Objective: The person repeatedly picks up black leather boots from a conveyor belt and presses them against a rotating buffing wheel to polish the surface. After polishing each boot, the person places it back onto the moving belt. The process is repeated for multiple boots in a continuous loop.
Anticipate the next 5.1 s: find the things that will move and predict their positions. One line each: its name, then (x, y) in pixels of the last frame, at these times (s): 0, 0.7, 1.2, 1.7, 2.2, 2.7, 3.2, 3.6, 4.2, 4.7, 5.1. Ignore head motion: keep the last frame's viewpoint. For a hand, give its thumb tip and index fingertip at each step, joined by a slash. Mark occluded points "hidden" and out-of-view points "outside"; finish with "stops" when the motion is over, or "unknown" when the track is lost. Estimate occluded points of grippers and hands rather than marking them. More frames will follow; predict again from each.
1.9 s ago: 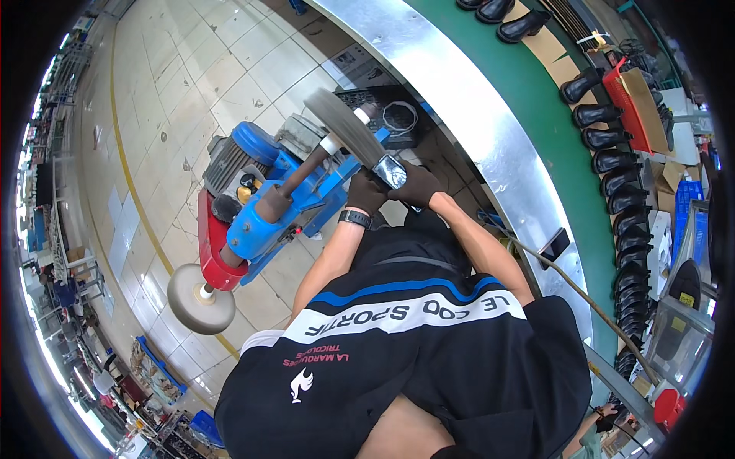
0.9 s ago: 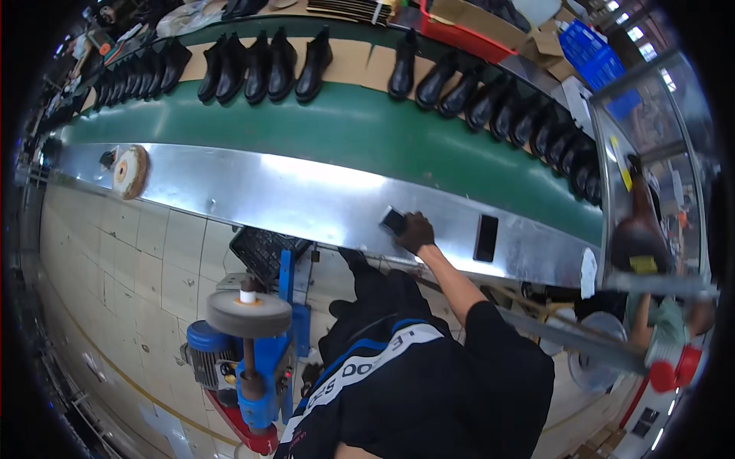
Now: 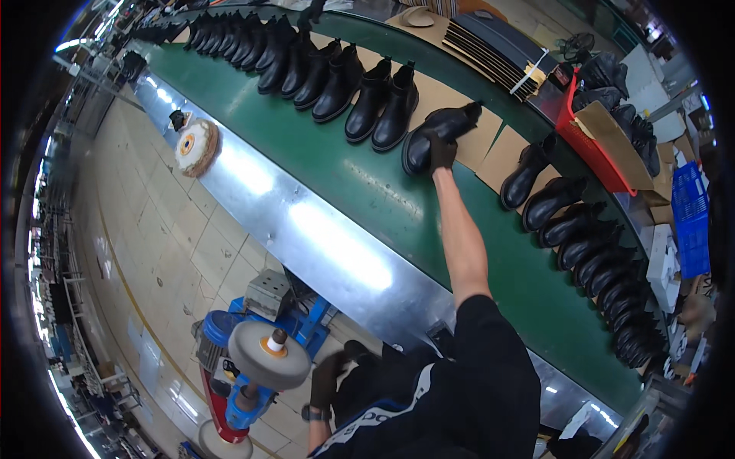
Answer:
black leather ankle boot: (438, 134) (353, 424) (338, 390) (336, 367) (334, 402) (328, 393) (341, 367) (320, 382) (323, 391) (305, 400) (336, 368)
left hand: (335, 358)/(344, 349) (322, 383)/(329, 366) (294, 364)/(313, 352) (290, 333)/(307, 325) (300, 366)/(322, 355) (305, 357)/(321, 347) (302, 343)/(310, 333) (278, 374)/(282, 374) (307, 361)/(307, 362) (347, 439)/(351, 435) (307, 337)/(321, 331)
right hand: (426, 133)/(446, 135) (397, 444)/(343, 412) (351, 416)/(351, 394) (332, 372)/(329, 370) (353, 424)/(323, 404) (344, 411)/(323, 388) (329, 371)/(328, 365) (341, 356)/(343, 360) (332, 383)/(329, 378) (323, 393)/(318, 398) (317, 364)/(312, 368)

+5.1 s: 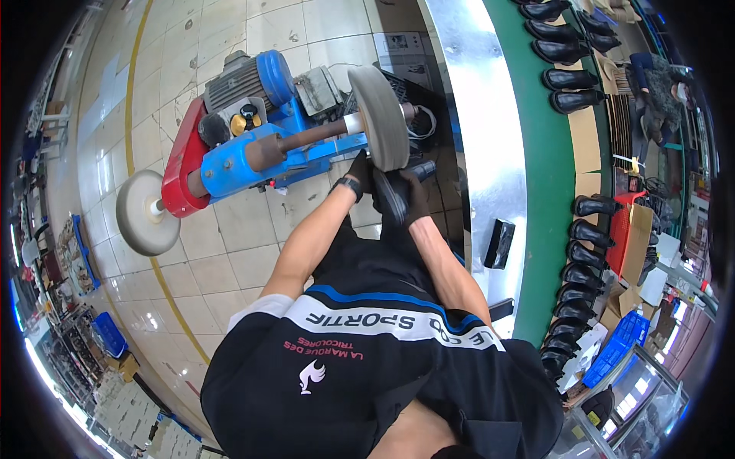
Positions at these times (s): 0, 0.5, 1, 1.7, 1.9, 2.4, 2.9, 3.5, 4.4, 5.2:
black leather ankle boot: (395, 193) (386, 203) (390, 212) (409, 197) (411, 207) (392, 189) (384, 186) (401, 196) (487, 245) (594, 202)
left hand: (371, 147)/(389, 152) (351, 167)/(372, 168) (388, 201)/(392, 181) (393, 174)/(389, 148) (385, 193)/(393, 182) (360, 167)/(373, 169) (346, 196)/(349, 187) (372, 182)/(376, 174) (480, 217)/(481, 225) (575, 199)/(565, 201)
right hand: (403, 171)/(382, 173) (403, 206)/(386, 210) (404, 251)/(416, 210) (438, 207)/(408, 198) (444, 223)/(414, 212) (416, 185)/(392, 185) (397, 182)/(389, 176) (426, 206)/(406, 203) (459, 299)/(492, 268) (580, 210)/(579, 194)

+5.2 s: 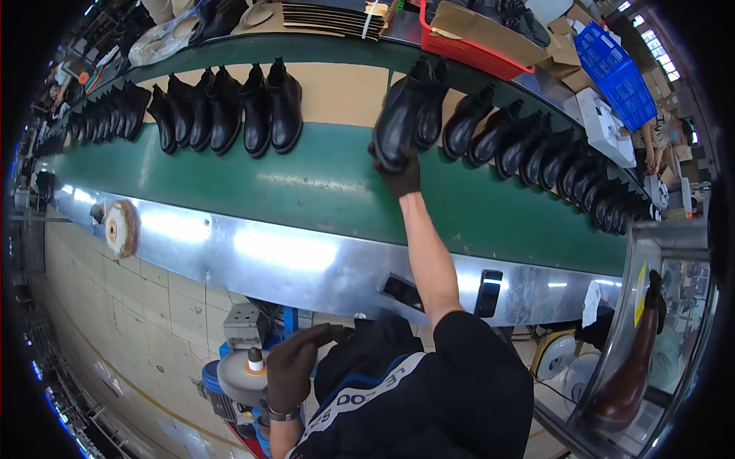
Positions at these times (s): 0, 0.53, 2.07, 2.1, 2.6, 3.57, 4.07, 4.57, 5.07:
black leather ankle boot: (401, 115) (401, 105) (364, 145) (355, 158) (334, 324) (342, 380) (350, 385) (374, 224) (418, 101)
left hand: (313, 342)/(325, 327) (307, 307)/(320, 300) (307, 306)/(317, 293) (300, 295)/(315, 280) (332, 362)/(323, 334) (309, 368)/(301, 360) (337, 403)/(312, 380) (361, 287)/(342, 258) (326, 320)/(329, 310)
right hand: (404, 150)/(387, 136) (365, 145)/(371, 139) (358, 127)/(374, 116) (349, 145)/(363, 132) (368, 306)/(339, 273) (372, 394)/(369, 380) (392, 368)/(360, 355) (379, 226)/(372, 212) (411, 93)/(432, 94)

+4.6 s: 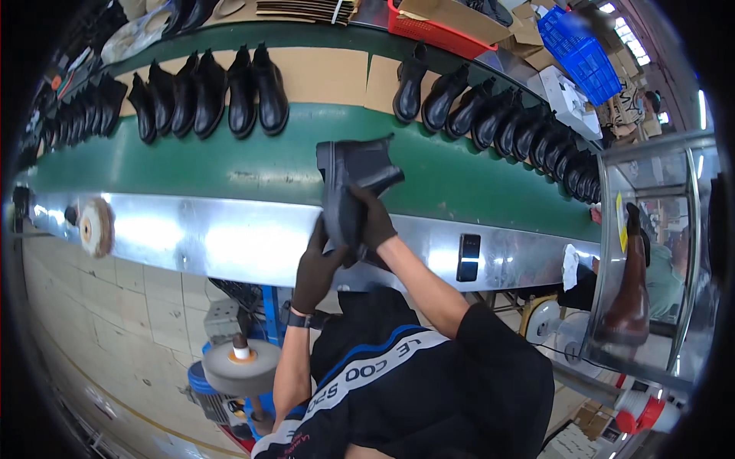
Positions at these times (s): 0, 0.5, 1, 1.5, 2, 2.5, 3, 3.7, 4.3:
black leather ankle boot: (350, 184) (386, 76) (393, 80) stops
black leather ankle boot: (271, 94) (271, 94) (272, 91) (308, 269) (331, 384) (317, 350) (335, 364) (315, 377) (303, 348)
left hand: (342, 249)/(320, 224) (307, 295)/(309, 285) (292, 287)/(288, 283) (269, 290)/(292, 274) (327, 379)/(319, 370) (267, 348)/(274, 324) (276, 358)/(285, 339) (274, 348)/(280, 332) (293, 358)/(286, 356)
right hand: (354, 188)/(347, 178) (379, 71)/(399, 72) (258, 96)/(286, 77) (332, 289)/(313, 256) (376, 367)/(358, 350) (328, 341)/(326, 346) (380, 356)/(362, 341) (336, 373)/(302, 365) (305, 331)/(311, 334)

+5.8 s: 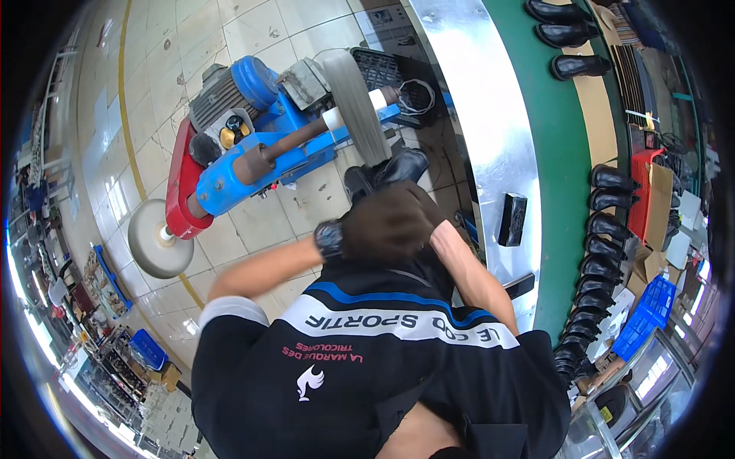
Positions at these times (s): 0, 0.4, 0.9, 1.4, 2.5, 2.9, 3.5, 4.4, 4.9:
black leather ankle boot: (388, 174) (392, 184) (384, 189) (406, 204) (394, 193) (380, 177) (359, 174) (622, 154) (619, 165)
left hand: (410, 227)/(415, 211) (377, 148)/(377, 138) (349, 182)/(353, 182) (369, 156)/(388, 153) (339, 161)/(377, 161) (351, 158)/(360, 148) (327, 179)/(335, 170) (419, 89)/(430, 97) (456, 130)/(454, 141)
right hand: (400, 184)/(384, 188) (386, 174)/(376, 175) (385, 225)/(413, 175) (407, 211)/(409, 183) (421, 223)/(429, 192) (411, 154)/(389, 159) (363, 165)/(370, 159) (607, 153)/(600, 148) (530, 176)/(529, 182)

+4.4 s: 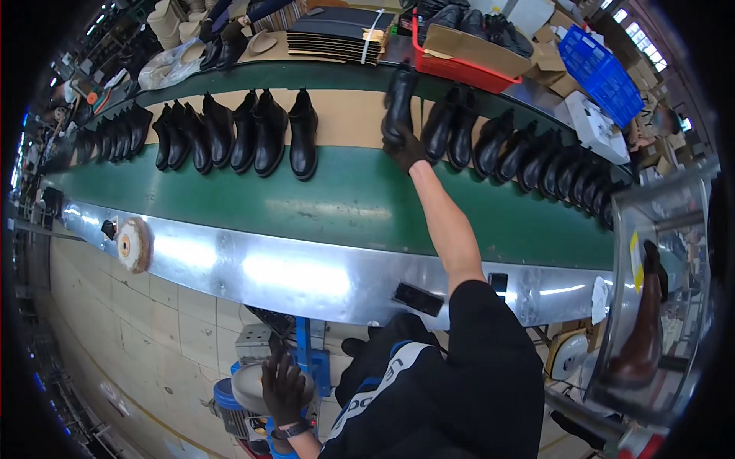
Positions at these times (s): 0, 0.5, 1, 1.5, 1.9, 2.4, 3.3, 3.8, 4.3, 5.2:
black polishing wax bar: (418, 299) (418, 299) (398, 303) (324, 394) (320, 390) (320, 392) (413, 296) (419, 296) stops
black leather ankle boot: (399, 109) (411, 118) stops
black leather ankle boot: (303, 138) (303, 138) (303, 138) (303, 138) (303, 138) (303, 138) (303, 138) (321, 134) (282, 276) (353, 366)
left hand: (263, 371)/(274, 356) (299, 358)/(314, 348) (339, 383)/(342, 368) (337, 383)/(330, 381) (336, 380)/(328, 384) (335, 382)/(328, 388) (352, 414)/(357, 410) (330, 402)/(332, 392) (298, 325)/(230, 326) (304, 381)/(311, 356)
right hand: (396, 128)/(391, 130) (393, 240)/(401, 238) (406, 311)/(408, 284) (342, 395)/(325, 366) (340, 390)/(320, 364) (339, 393)/(320, 365) (413, 305)/(422, 287) (320, 120)/(320, 111) (299, 235)/(296, 216) (362, 388)/(357, 382)

